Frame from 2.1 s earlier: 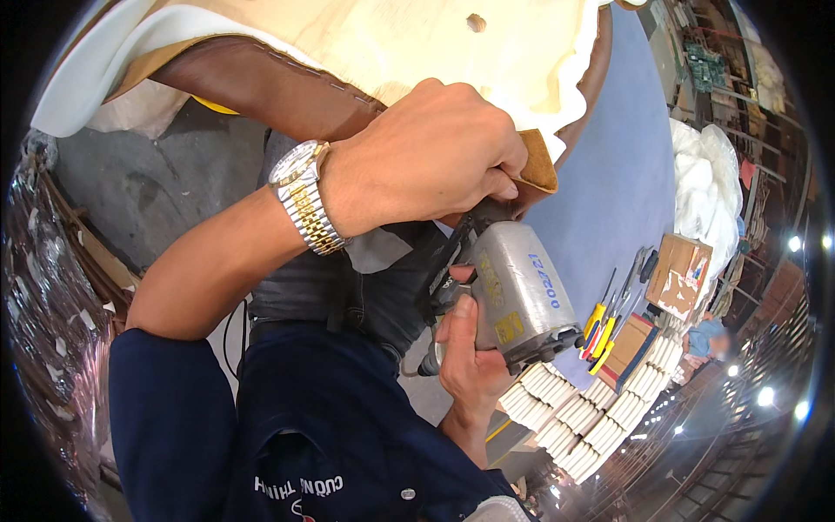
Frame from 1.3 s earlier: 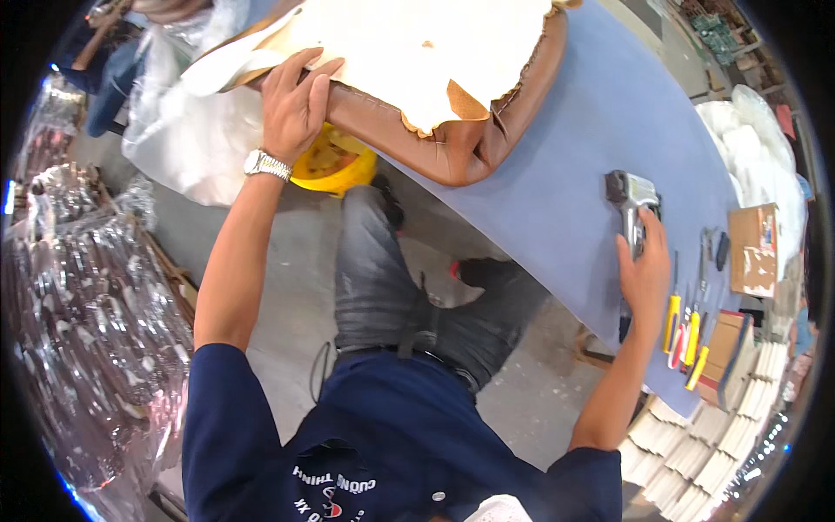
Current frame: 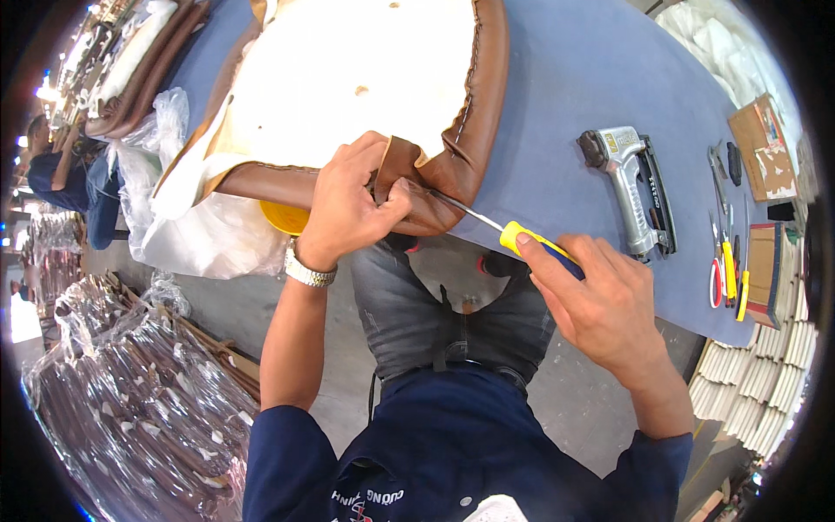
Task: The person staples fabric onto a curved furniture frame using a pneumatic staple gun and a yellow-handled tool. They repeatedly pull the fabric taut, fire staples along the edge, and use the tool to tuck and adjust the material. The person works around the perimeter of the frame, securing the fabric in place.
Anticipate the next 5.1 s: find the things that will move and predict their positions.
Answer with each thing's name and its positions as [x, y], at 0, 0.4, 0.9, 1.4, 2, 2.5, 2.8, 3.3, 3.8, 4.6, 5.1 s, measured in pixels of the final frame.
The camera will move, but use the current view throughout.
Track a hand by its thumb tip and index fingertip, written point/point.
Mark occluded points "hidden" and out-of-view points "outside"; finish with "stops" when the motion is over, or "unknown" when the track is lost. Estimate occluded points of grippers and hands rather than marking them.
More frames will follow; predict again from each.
brown leather seat cushion with wooden base: [359, 85] [356, 91] [367, 71] [396, 56] [352, 76] [352, 76] [352, 76] [352, 76] [355, 97] [384, 72] [399, 81]
silver pneumatic staple gun: [629, 185] [629, 185] [629, 185] [629, 185] [629, 185] [629, 185] [629, 185] [629, 185] [621, 160] [522, 269] [509, 277]
yellow and blue handled screwdriver: [519, 240] [520, 218] [481, 258] [450, 253] [494, 332] [698, 213] [699, 229] stops
left hand: [396, 186]/[391, 164] [400, 193]/[394, 175] [374, 191]/[364, 153] [383, 160]/[365, 133] [328, 277]/[329, 243] [318, 231]/[313, 238] [317, 218]/[297, 201] [392, 174]/[334, 100] [419, 240]/[394, 202] [416, 184]/[414, 177] [428, 174]/[427, 164]
right hand: [551, 280]/[526, 242] [573, 271]/[532, 235] [477, 280]/[473, 256] [452, 233]/[433, 240] [501, 335]/[487, 292] [696, 225]/[704, 208] [663, 217]/[671, 191] [608, 197]/[621, 167] [619, 193]/[631, 157] [503, 303]/[509, 257] [490, 305]/[497, 265]

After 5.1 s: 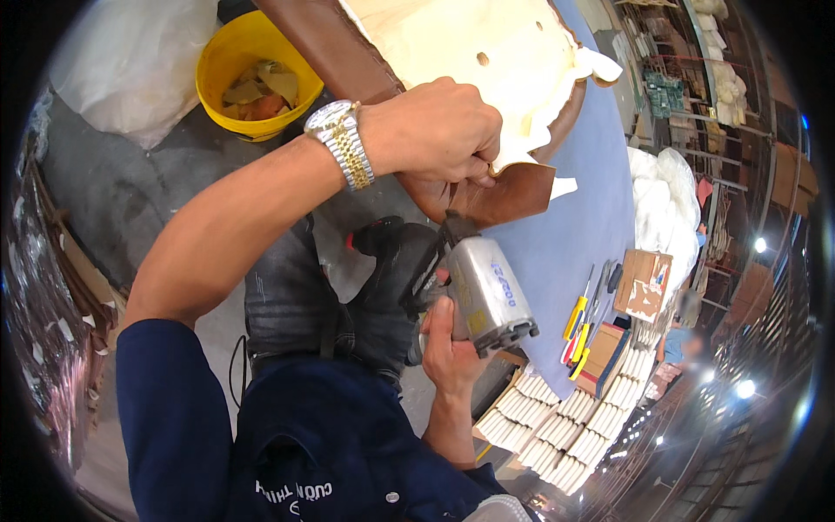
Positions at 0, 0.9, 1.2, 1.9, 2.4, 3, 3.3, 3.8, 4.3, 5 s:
brown leather seat cushion with wooden base: [470, 65] [456, 88] [449, 76] [441, 41] [455, 44] [458, 56] [457, 66] [459, 76] [449, 38] [444, 41]
silver pneumatic staple gun: [476, 290] [495, 295] [486, 274] [442, 318] [466, 291] [467, 282] [479, 281] [478, 274] [452, 311] [467, 279]
left hand: [477, 173]/[474, 162] [481, 184]/[472, 175] [460, 184]/[457, 174] [448, 201]/[454, 147] [456, 167]/[424, 140] [463, 164]/[439, 145] [465, 172]/[442, 156] [455, 175]/[432, 160] [494, 180]/[472, 133] [447, 154]/[413, 132]
right hand: [439, 304]/[470, 276] [440, 315]/[451, 287] [441, 297]/[449, 275] [417, 336]/[427, 307] [425, 307]/[446, 267] [421, 293]/[452, 255] [431, 299]/[443, 265] [429, 302]/[436, 271] [422, 331]/[437, 299] [429, 300]/[455, 255]

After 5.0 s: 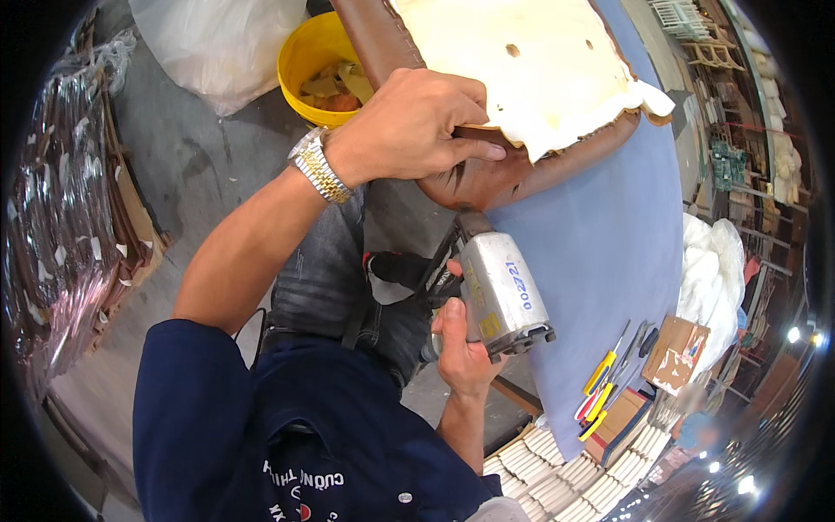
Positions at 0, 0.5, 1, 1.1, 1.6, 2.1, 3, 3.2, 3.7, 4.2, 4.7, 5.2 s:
brown leather seat cushion with wooden base: [509, 59] [502, 62] [498, 64] [501, 64] [487, 49] [554, 96] [563, 89] [553, 84] [544, 85] [539, 88] [533, 90] [542, 95]
silver pneumatic staple gun: [493, 290] [496, 280] [517, 280] [506, 269] [482, 325] [434, 326] [489, 335] [512, 314] [503, 293] [517, 295] [518, 318] [527, 274]
left hand: [492, 155]/[462, 129] [498, 158]/[480, 134] [498, 170]/[475, 149] [493, 168]/[470, 143] outside [583, 84]/[573, 56] [500, 186]/[510, 130] [512, 174]/[505, 124] [520, 171]/[505, 142] [515, 180]/[508, 161] [503, 176]/[506, 164] [510, 174]/[494, 149]
right hand: [449, 304]/[486, 263] [445, 293]/[483, 253] [453, 295]/[476, 257] [457, 287]/[472, 255] [452, 346]/[468, 313] [418, 346]/[434, 326] [455, 350]/[473, 325] [474, 327]/[502, 295] [453, 304]/[488, 267] [462, 304]/[482, 272] [468, 320]/[489, 284] [468, 307]/[486, 276]

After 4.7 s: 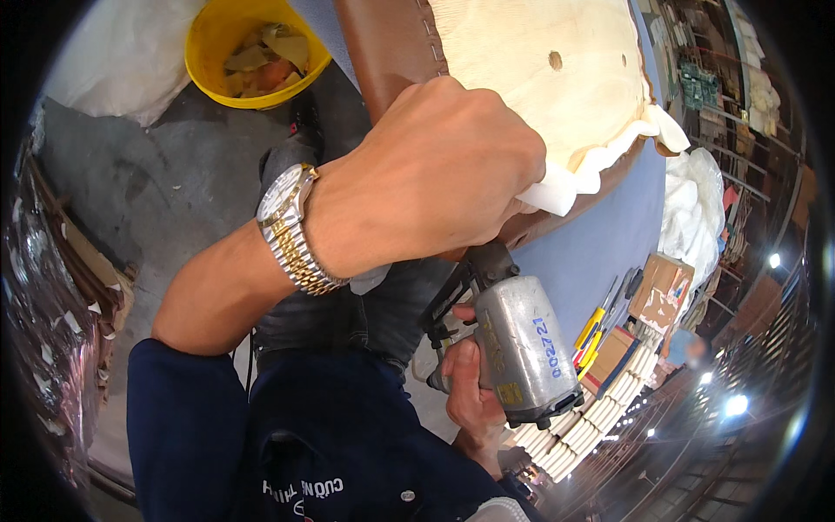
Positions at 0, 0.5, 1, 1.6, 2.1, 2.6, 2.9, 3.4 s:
brown leather seat cushion with wooden base: [528, 72] [544, 83] [557, 62] [560, 63] [548, 62] [548, 64] [531, 76] [544, 60]
silver pneumatic staple gun: [515, 342] [521, 289] [586, 272] stops
yellow and blue handled screwdriver: [592, 322] [592, 322] [592, 322] [610, 314] [559, 292] [574, 291] [557, 297] [493, 270]
left hand: [492, 191]/[495, 175] [501, 189]/[478, 156] [524, 152]/[512, 48] [469, 133]/[478, 94] [476, 144]/[459, 116] [477, 161]/[470, 134] [475, 190]/[468, 177] [455, 142]/[465, 116]
right hand: [464, 342]/[481, 307] [462, 330]/[476, 291] [580, 288]/[596, 273] [594, 332]/[614, 314] [562, 323]/[575, 297] [570, 328]/[582, 286] [555, 326]/[569, 288] [492, 288]/[487, 251]

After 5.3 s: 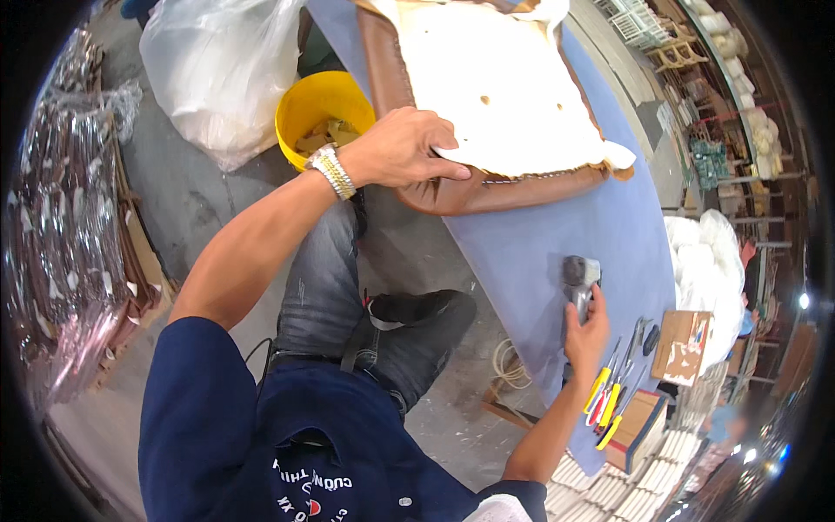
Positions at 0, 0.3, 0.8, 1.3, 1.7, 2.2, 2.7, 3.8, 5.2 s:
silver pneumatic staple gun: [579, 287] [531, 284] [460, 272] [470, 253] [467, 224] [468, 304] [467, 254] [489, 281] [499, 244]
left hand: [460, 177]/[439, 155] [462, 173]/[433, 151] [467, 171]/[438, 157] [467, 171]/[440, 161] [459, 170]/[440, 159] [454, 158]/[444, 132] [451, 153]/[439, 140] [459, 156]/[438, 134] [457, 159]/[443, 141]
right hand: [574, 302]/[594, 286] [509, 306]/[515, 288] [416, 299]/[441, 276] [425, 290]/[451, 266] [445, 259]/[460, 240] [437, 323]/[454, 298] [436, 281]/[464, 249] [456, 302]/[480, 272] [470, 273]/[495, 239]

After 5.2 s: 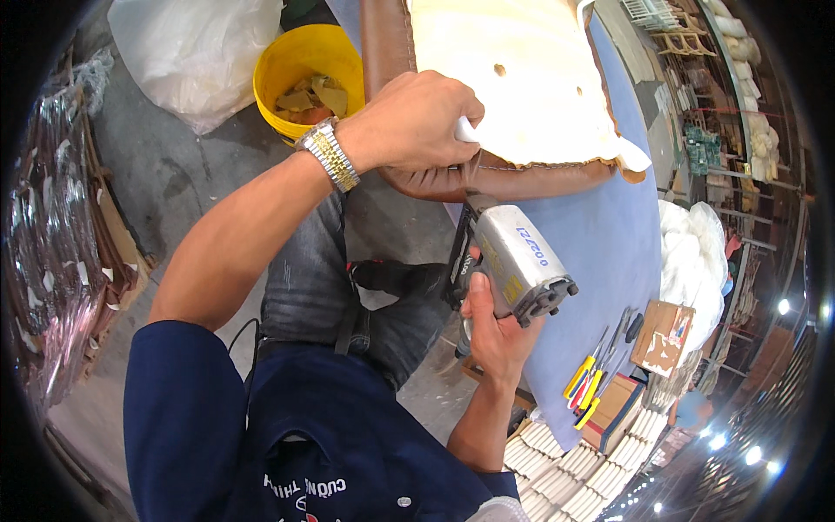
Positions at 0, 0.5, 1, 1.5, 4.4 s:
brown leather seat cushion with wooden base: [500, 78] [502, 90] [501, 76] [502, 94] [466, 45]
silver pneumatic staple gun: [514, 261] [513, 238] [519, 254] [526, 263] [589, 294]
right hand: [474, 279]/[504, 243] [468, 256]/[486, 229] [475, 268]/[496, 235] [475, 264]/[497, 235] unknown

